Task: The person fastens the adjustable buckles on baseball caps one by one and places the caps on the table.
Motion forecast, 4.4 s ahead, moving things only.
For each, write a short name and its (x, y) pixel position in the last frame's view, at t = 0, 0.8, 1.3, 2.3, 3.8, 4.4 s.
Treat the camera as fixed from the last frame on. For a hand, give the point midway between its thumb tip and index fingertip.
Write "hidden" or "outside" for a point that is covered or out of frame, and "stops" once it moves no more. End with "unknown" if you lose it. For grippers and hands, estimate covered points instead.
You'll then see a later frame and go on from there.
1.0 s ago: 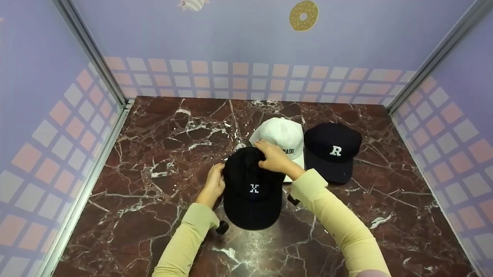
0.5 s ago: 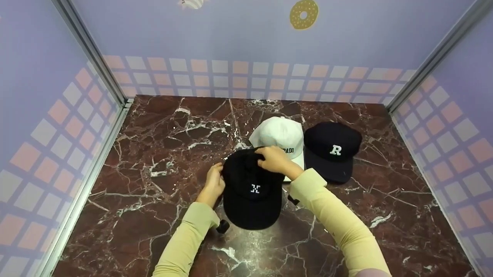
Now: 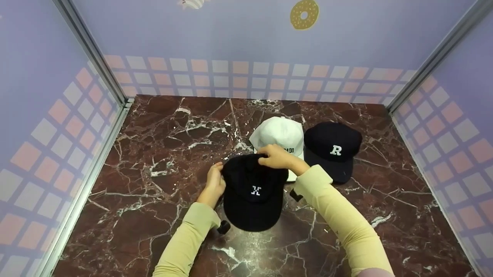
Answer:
black baseball cap with white X: (254, 192) (253, 194) (252, 198) (253, 201) stops
left hand: (220, 161) (224, 160) (229, 165) (240, 165) (235, 169) (239, 164)
right hand: (259, 157) (260, 160) (257, 165) (259, 161) (278, 178) (276, 173)

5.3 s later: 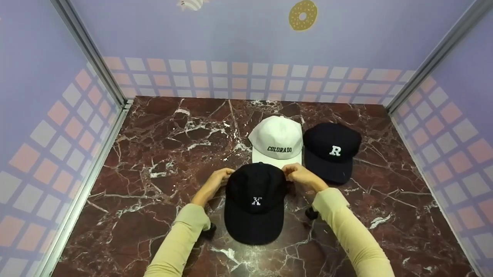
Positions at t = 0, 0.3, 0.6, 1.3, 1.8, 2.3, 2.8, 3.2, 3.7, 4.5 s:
black baseball cap with white X: (255, 203) (254, 204) (254, 204) (253, 201) (251, 195) stops
left hand: (231, 172) (230, 179) (228, 182) (221, 182) (220, 174) (224, 166) (227, 165) (229, 165) (234, 165) (236, 156)
right hand: (283, 175) (284, 182) (281, 184) (282, 177) (278, 172) (275, 167) (270, 162) (266, 156) (263, 156) (264, 152)

